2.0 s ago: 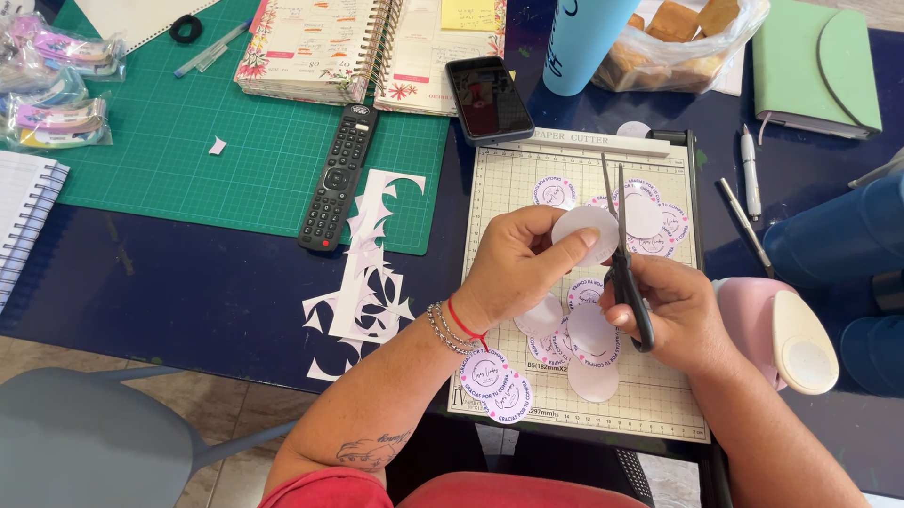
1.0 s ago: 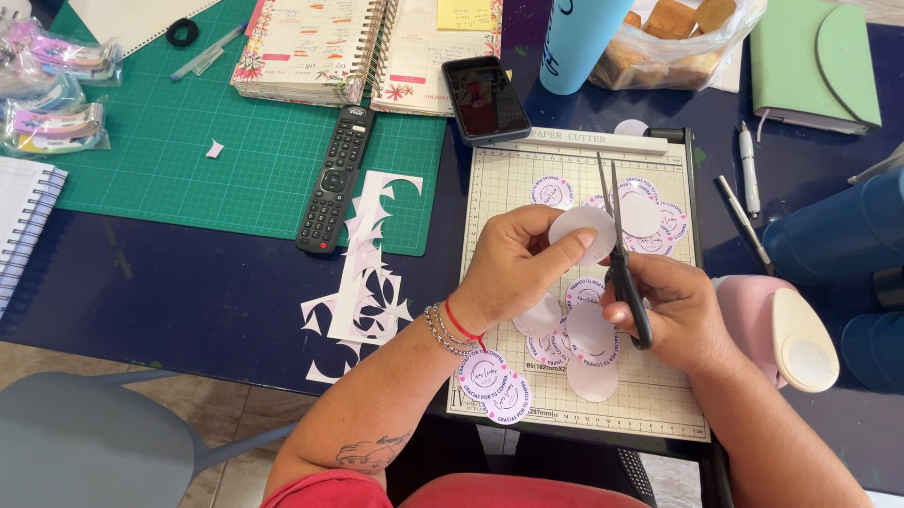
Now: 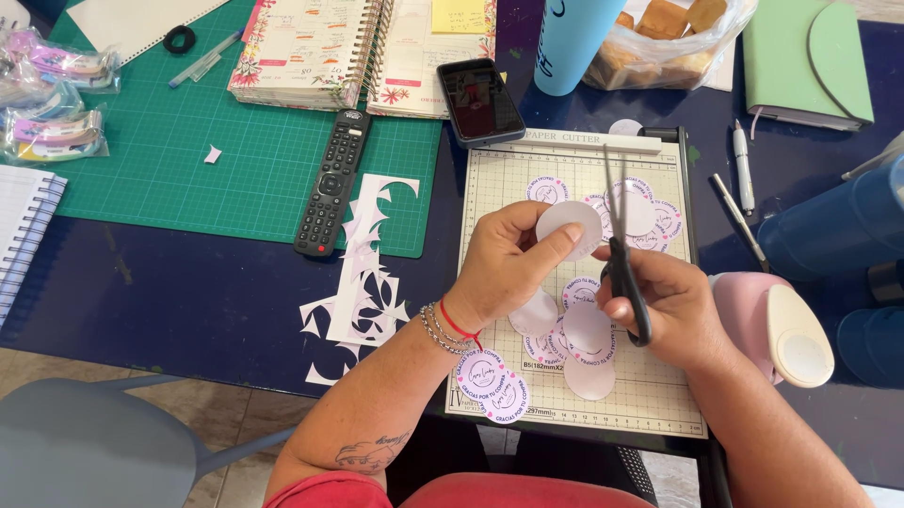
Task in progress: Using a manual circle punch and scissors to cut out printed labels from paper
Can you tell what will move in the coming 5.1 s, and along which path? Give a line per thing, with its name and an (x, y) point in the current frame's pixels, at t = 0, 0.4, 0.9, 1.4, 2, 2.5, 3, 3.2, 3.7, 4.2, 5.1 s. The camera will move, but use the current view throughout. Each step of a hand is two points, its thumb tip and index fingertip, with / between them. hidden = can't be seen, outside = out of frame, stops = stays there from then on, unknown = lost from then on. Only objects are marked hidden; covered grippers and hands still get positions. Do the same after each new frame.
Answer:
black-handled scissors: (619, 250) (612, 253) (611, 253) (611, 253) (611, 253) (619, 250) (616, 250) (624, 246) (639, 239) (615, 251) (611, 252)
round printed paper label: (569, 230) (570, 228) (573, 230) (573, 230) (574, 230) (575, 230) (575, 225) (574, 214) (590, 215) (563, 211) (571, 225)
left hand: (571, 232)/(571, 235) (575, 232)/(573, 234) (579, 233)/(576, 235) (578, 234)/(573, 235) (578, 234)/(573, 235) (579, 235)/(576, 234) (582, 232)/(578, 228) (577, 228)/(582, 213) (581, 238)/(600, 202) (560, 218)/(552, 170) (568, 224)/(558, 205)
right hand: (599, 309)/(597, 261) (599, 316)/(595, 264) (598, 317)/(596, 267) (599, 315)/(599, 265) (598, 313)/(598, 265) (601, 311)/(599, 262) (602, 313)/(597, 261) (606, 306)/(602, 253) (614, 293)/(613, 242) (609, 310)/(593, 259) (593, 317)/(593, 262)

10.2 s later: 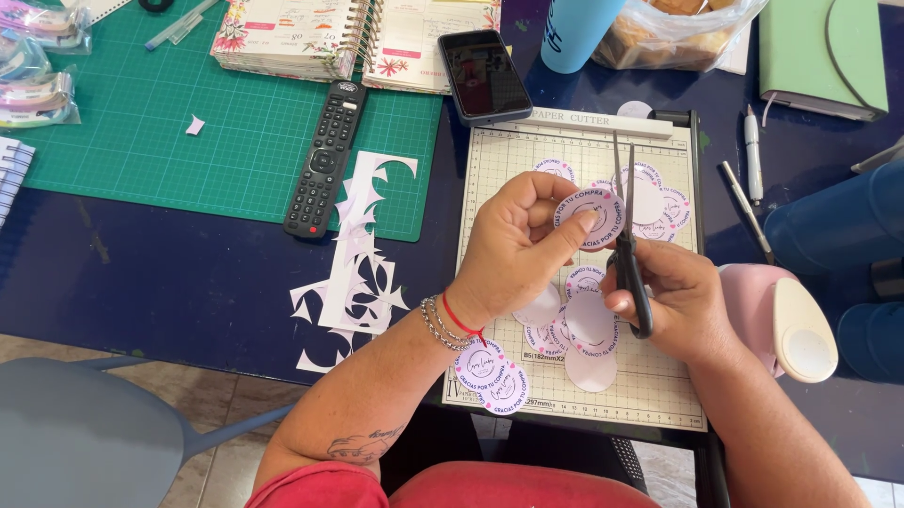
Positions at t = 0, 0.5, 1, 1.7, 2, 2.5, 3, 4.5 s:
left hand: (588, 220)/(579, 200) (589, 220)/(582, 198) (590, 216)/(586, 193) (589, 214)/(588, 195) (593, 220)/(591, 201) (591, 217)/(595, 192) (586, 217)/(591, 187) (594, 224)/(592, 185)

